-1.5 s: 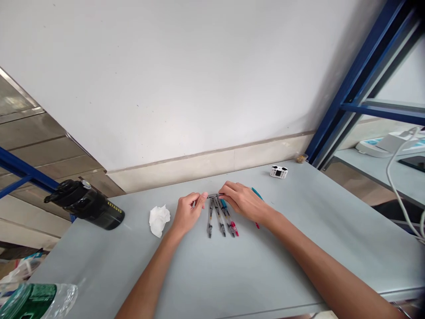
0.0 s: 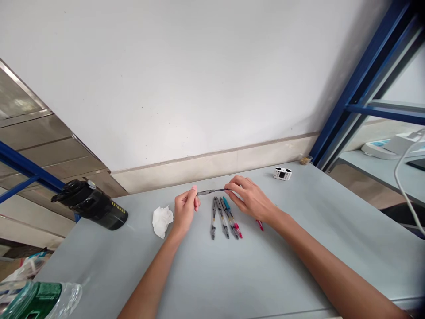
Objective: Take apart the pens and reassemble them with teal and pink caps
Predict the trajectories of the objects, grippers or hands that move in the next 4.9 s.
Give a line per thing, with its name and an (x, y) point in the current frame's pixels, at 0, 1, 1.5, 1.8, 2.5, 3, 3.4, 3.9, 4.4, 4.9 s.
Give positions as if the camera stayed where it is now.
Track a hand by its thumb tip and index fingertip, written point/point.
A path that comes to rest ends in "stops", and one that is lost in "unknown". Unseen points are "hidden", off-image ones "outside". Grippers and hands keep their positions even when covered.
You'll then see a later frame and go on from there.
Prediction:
gray gel pen: (214, 191) (212, 193) (215, 196) (217, 195) (218, 195) (218, 195) stops
left hand: (195, 186)/(194, 207) (195, 186)/(191, 207) (206, 191)/(205, 209) (209, 193)/(206, 209) (213, 197)/(212, 196) (212, 196)/(213, 195) (213, 197)/(213, 196) (213, 198)/(214, 198) (212, 198)/(213, 199) (214, 197)/(214, 194)
right hand: (230, 192)/(226, 192) (229, 193)/(225, 193) (225, 198)/(221, 196) stops

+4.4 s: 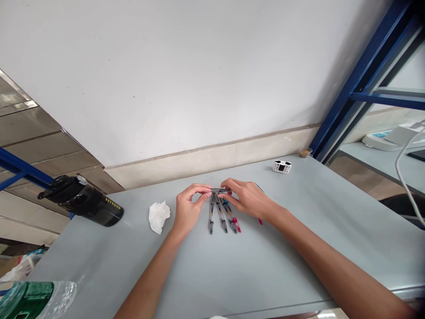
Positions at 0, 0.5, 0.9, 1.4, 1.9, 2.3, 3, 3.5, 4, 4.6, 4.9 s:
gray gel pen: (221, 190) (219, 190) (219, 190) (223, 186) (229, 178) (260, 176) (258, 172) (272, 183) (286, 214) (284, 217) (282, 218)
gray gel pen: (211, 214) (211, 214) (211, 214) (211, 214) (211, 214) (211, 214) (205, 198) (211, 190) stops
teal gel pen: hidden hidden hidden hidden hidden (266, 205) (266, 205) (266, 205) (263, 204) (258, 206) (256, 206)
teal gel pen: hidden hidden hidden hidden hidden (271, 204) (271, 204) (271, 204) (267, 203) (262, 206) (261, 206)
left hand: (210, 192)/(211, 193) (212, 191)/(212, 188) (212, 191)/(213, 189) (208, 188)/(208, 186) (215, 193)/(214, 189) (214, 201)/(214, 197) (208, 197)/(209, 195) (199, 182)/(202, 185) (201, 184)/(202, 187) stops
right hand: (223, 193)/(222, 191) (224, 191)/(222, 193) (224, 191)/(221, 194) (224, 183)/(224, 182) (242, 163)/(239, 167) (265, 153)/(266, 161) (268, 148)/(267, 159) (278, 189)/(273, 184) (278, 213)/(268, 207) (278, 217)/(266, 211) (277, 218)/(265, 212)

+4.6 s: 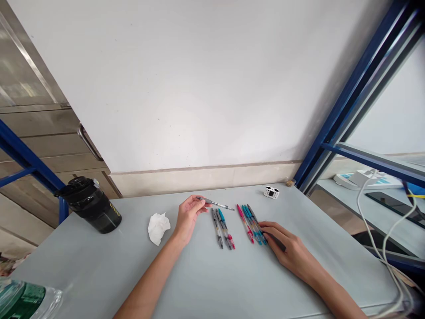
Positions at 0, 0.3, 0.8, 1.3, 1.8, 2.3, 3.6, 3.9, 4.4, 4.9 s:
gray gel pen: (272, 237) (271, 238) (257, 225) stops
gray gel pen: (215, 204) (216, 205) (217, 205) (221, 209) (217, 212) (220, 210) (222, 210) (221, 211) (219, 209) (217, 205)
left hand: (206, 201)/(206, 201) (207, 201)/(207, 201) (208, 203)/(206, 201) (215, 208)/(210, 210) (213, 212)/(208, 224) (213, 211)/(214, 216) (214, 211)/(211, 218) (214, 210)/(209, 221) (208, 205)/(205, 221) (200, 198)/(196, 218)
right hand: (268, 237)/(258, 231) (267, 238)/(256, 232) (268, 237)/(258, 230) (251, 223)/(246, 209) (227, 216)/(223, 215) (230, 214)/(225, 213) (232, 211)/(229, 213) (230, 214)/(224, 212) (229, 214)/(227, 211) (236, 207)/(232, 207)

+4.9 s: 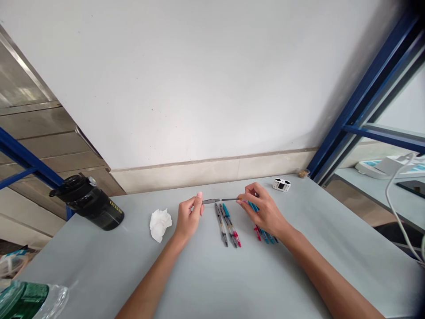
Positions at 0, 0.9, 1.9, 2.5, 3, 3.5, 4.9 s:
gray gel pen: (220, 200) (226, 207) stops
left hand: (201, 194)/(198, 215) (219, 205)/(216, 220) (223, 211)/(221, 211) stops
right hand: (242, 202)/(237, 202) (235, 210)/(231, 209) (236, 209)/(231, 209) (234, 212)/(230, 210) stops

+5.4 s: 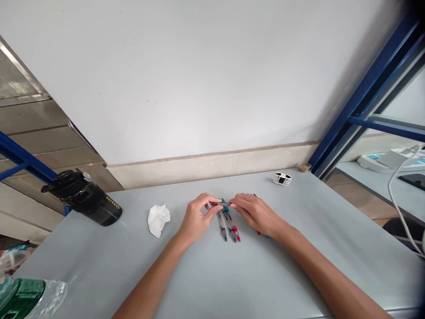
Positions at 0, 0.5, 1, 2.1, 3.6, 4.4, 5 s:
gray gel pen: (226, 204) (232, 199) (250, 189) (276, 192) (247, 174) (270, 215) (268, 205)
gray gel pen: (222, 223) (222, 223) (222, 223) (211, 219) (206, 204) (208, 201) (216, 196)
left hand: (222, 206)/(222, 205) (216, 198)/(215, 200) (224, 209)/(223, 207) (219, 210)/(215, 208) (209, 193)/(210, 193) (204, 189)/(204, 191) (209, 192)/(208, 193)
right hand: (234, 205)/(230, 208) (237, 199)/(235, 201) (259, 176)/(255, 183) (285, 175)/(290, 184) (256, 178)/(254, 176) (272, 226)/(262, 215) (227, 203)/(221, 191)

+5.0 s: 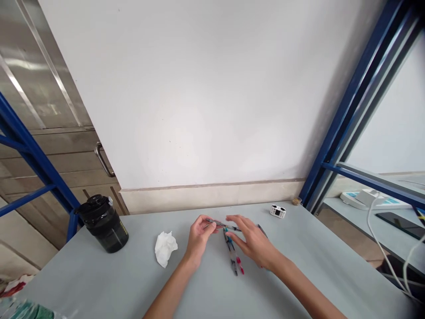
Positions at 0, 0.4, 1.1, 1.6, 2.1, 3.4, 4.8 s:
gray gel pen: (222, 225) (220, 221) (219, 228) (221, 226) (219, 227) (210, 216) (223, 226)
left hand: (216, 221)/(214, 222) (215, 221)/(214, 221) (211, 222)/(208, 237) (213, 222)/(210, 234) (213, 221)/(210, 238) (190, 210)/(188, 229) (217, 223)/(215, 231)
right hand: (232, 232)/(226, 220) (229, 225)/(224, 224) (228, 230)/(224, 230) (231, 227)/(227, 229) (229, 228)/(225, 228) (235, 221)/(230, 221) (230, 229)/(223, 225)

